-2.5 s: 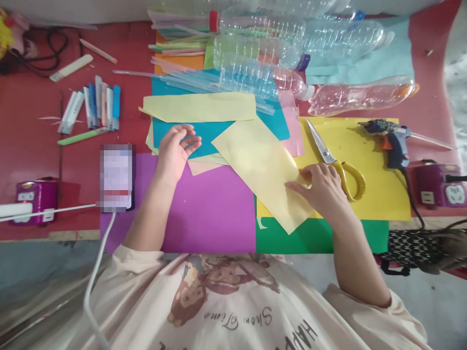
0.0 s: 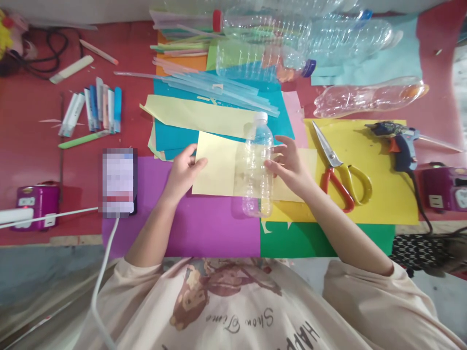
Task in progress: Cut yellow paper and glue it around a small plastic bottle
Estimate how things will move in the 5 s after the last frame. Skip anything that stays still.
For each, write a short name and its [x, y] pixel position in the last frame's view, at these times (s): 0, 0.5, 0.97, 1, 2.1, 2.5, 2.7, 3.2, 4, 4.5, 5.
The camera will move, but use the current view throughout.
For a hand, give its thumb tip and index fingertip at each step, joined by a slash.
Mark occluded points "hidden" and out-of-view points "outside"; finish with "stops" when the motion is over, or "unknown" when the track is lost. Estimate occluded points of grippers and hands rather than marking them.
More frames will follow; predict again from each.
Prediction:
wide pale yellow paper sheet: [255, 169] [253, 172] [246, 167] [245, 167] [243, 162] [242, 163] [242, 163] [239, 163] [232, 161] stops
small clear plastic bottle with white cap: [258, 167] [239, 155] [235, 149] [234, 147] [235, 146] [234, 148] [234, 148] [233, 148] [221, 149] stops
left hand: [209, 159]/[207, 150] [202, 151]/[217, 146] [229, 174]/[230, 143] [229, 174]/[229, 141] [235, 183]/[244, 158] [236, 183]/[245, 162] [234, 182]/[248, 160] [225, 162]/[222, 135] [224, 155]/[228, 144] stops
right hand: [261, 161]/[271, 138] [248, 148]/[249, 128] [244, 160]/[245, 127] [244, 162]/[245, 127] [245, 168]/[249, 125] [247, 164]/[245, 127] [243, 166]/[248, 126] [241, 171]/[246, 127] [229, 202]/[226, 149] [225, 207]/[227, 145] [223, 208]/[229, 151]

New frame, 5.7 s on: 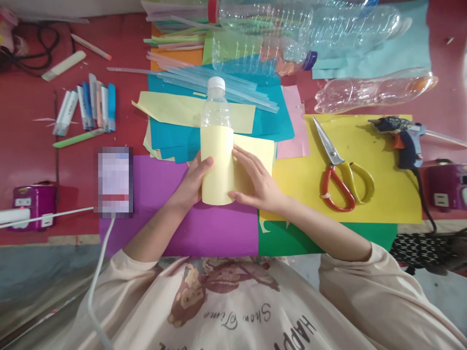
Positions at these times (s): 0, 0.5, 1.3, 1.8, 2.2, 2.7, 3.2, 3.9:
wide pale yellow paper sheet: [226, 164] [224, 165] [226, 162] [230, 170] [233, 165] [237, 168] [239, 168] [234, 168]
small clear plastic bottle with white cap: [217, 146] [217, 148] [208, 141] [222, 152] [225, 147] [225, 153] [227, 154] [230, 153]
left hand: [213, 155]/[221, 141] [212, 153]/[221, 151] [211, 156]/[215, 146] [228, 160]/[221, 144] [233, 160]/[213, 126] [247, 184]/[247, 169] [246, 183]/[249, 171] [239, 163]/[215, 131]
right hand: [227, 197]/[228, 149] [230, 197]/[227, 153] [250, 154]/[247, 160] [239, 168]/[239, 177] [239, 162]/[238, 166] [243, 160]/[241, 166] [243, 161]/[242, 167] [241, 160]/[254, 174]

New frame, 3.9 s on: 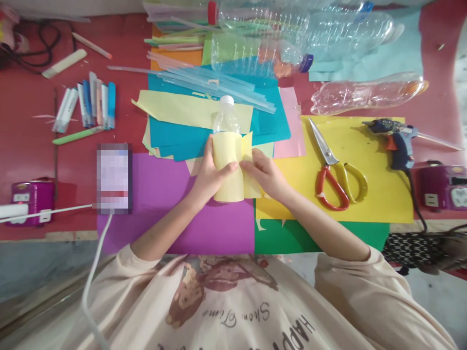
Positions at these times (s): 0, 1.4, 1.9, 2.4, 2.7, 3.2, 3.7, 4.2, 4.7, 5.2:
wide pale yellow paper sheet: [231, 167] [220, 157] [221, 160] [221, 160] [221, 163] [222, 167] stops
small clear plastic bottle with white cap: [228, 153] [214, 138] [216, 138] [217, 140] [217, 143] stops
blue hot glue gun: [396, 137] [396, 137] [423, 134] [445, 132] [382, 160] [308, 153] [300, 148] [298, 146] [297, 148] [293, 155]
left hand: [237, 162]/[214, 130] [215, 147]/[222, 147] [217, 150]/[225, 145] [217, 149]/[222, 148] [217, 150]/[222, 151] [224, 157]/[225, 152] [224, 159]/[226, 146] [226, 160]/[227, 144] [225, 159]/[226, 146] [224, 157]/[224, 142]
right hand: [238, 159]/[252, 173] [267, 160]/[268, 163] unknown

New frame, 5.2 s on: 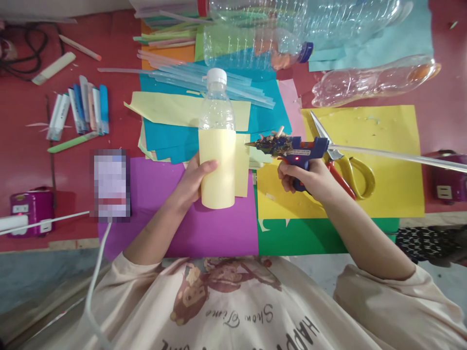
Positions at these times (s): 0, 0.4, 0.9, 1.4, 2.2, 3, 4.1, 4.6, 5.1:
wide pale yellow paper sheet: [220, 168] [219, 168] [219, 167] [218, 166] [216, 164] [213, 161] [210, 156] [207, 154] [201, 149]
small clear plastic bottle with white cap: [217, 145] [216, 144] [216, 143] [215, 142] [212, 141] [208, 140] [204, 136] [201, 134] [192, 133]
blue hot glue gun: [294, 154] [292, 157] [291, 162] [290, 168] [288, 180] [286, 184] [282, 188] [282, 189] [340, 147]
left hand: [221, 159]/[221, 141] [220, 159]/[223, 145] [219, 157]/[223, 145] [218, 157]/[221, 148] [215, 155]/[219, 146] [212, 152]/[217, 147] [206, 146]/[211, 144] [203, 143]/[211, 142] [188, 134]/[206, 136]
right hand: [275, 168]/[286, 175] [273, 172]/[285, 178] [272, 177]/[285, 185] [271, 183]/[285, 190] [271, 192]/[279, 195] [268, 199]/[281, 205] [268, 202]/[277, 204] [267, 203]/[278, 206] [330, 164]/[325, 162]

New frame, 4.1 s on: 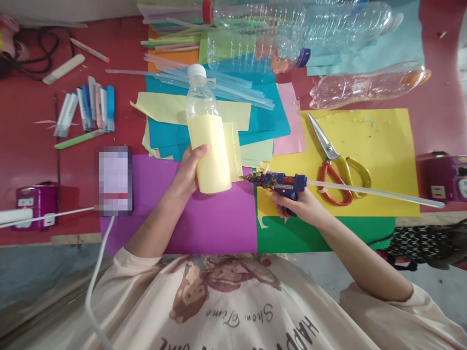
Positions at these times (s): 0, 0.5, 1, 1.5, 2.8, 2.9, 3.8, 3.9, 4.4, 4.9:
wide pale yellow paper sheet: [212, 154] [209, 151] [203, 147] [205, 149] [217, 155] [219, 155] [213, 156] stops
small clear plastic bottle with white cap: [207, 134] [203, 132] [195, 131] [198, 132] [213, 136] [213, 137] [215, 147] stops
blue hot glue gun: [281, 184] [281, 185] [335, 145] hidden [361, 138] stops
left hand: [209, 142]/[213, 142] [205, 140]/[212, 140] [191, 131]/[208, 134] [197, 135]/[210, 136] [212, 143]/[224, 142] unknown
right hand: [268, 199]/[277, 201] [266, 199]/[277, 203] [327, 162]/[322, 160] unknown

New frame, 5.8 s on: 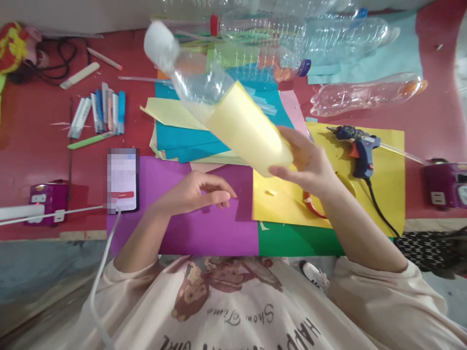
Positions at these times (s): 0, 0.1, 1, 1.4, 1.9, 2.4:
wide pale yellow paper sheet: [248, 129] [253, 105] [249, 161] stops
small clear plastic bottle with white cap: [228, 107] [229, 81] [233, 162] stops
left hand: [235, 196]/[233, 201] [231, 198]/[234, 202] [232, 178]/[239, 155] [222, 178]/[224, 156] [225, 179]/[224, 158] [224, 176]/[228, 153]
right hand: [269, 168]/[262, 128] [279, 145]/[269, 112] [262, 174]/[257, 154] [264, 174]/[268, 153] [265, 178]/[267, 140] [278, 175]/[276, 130]

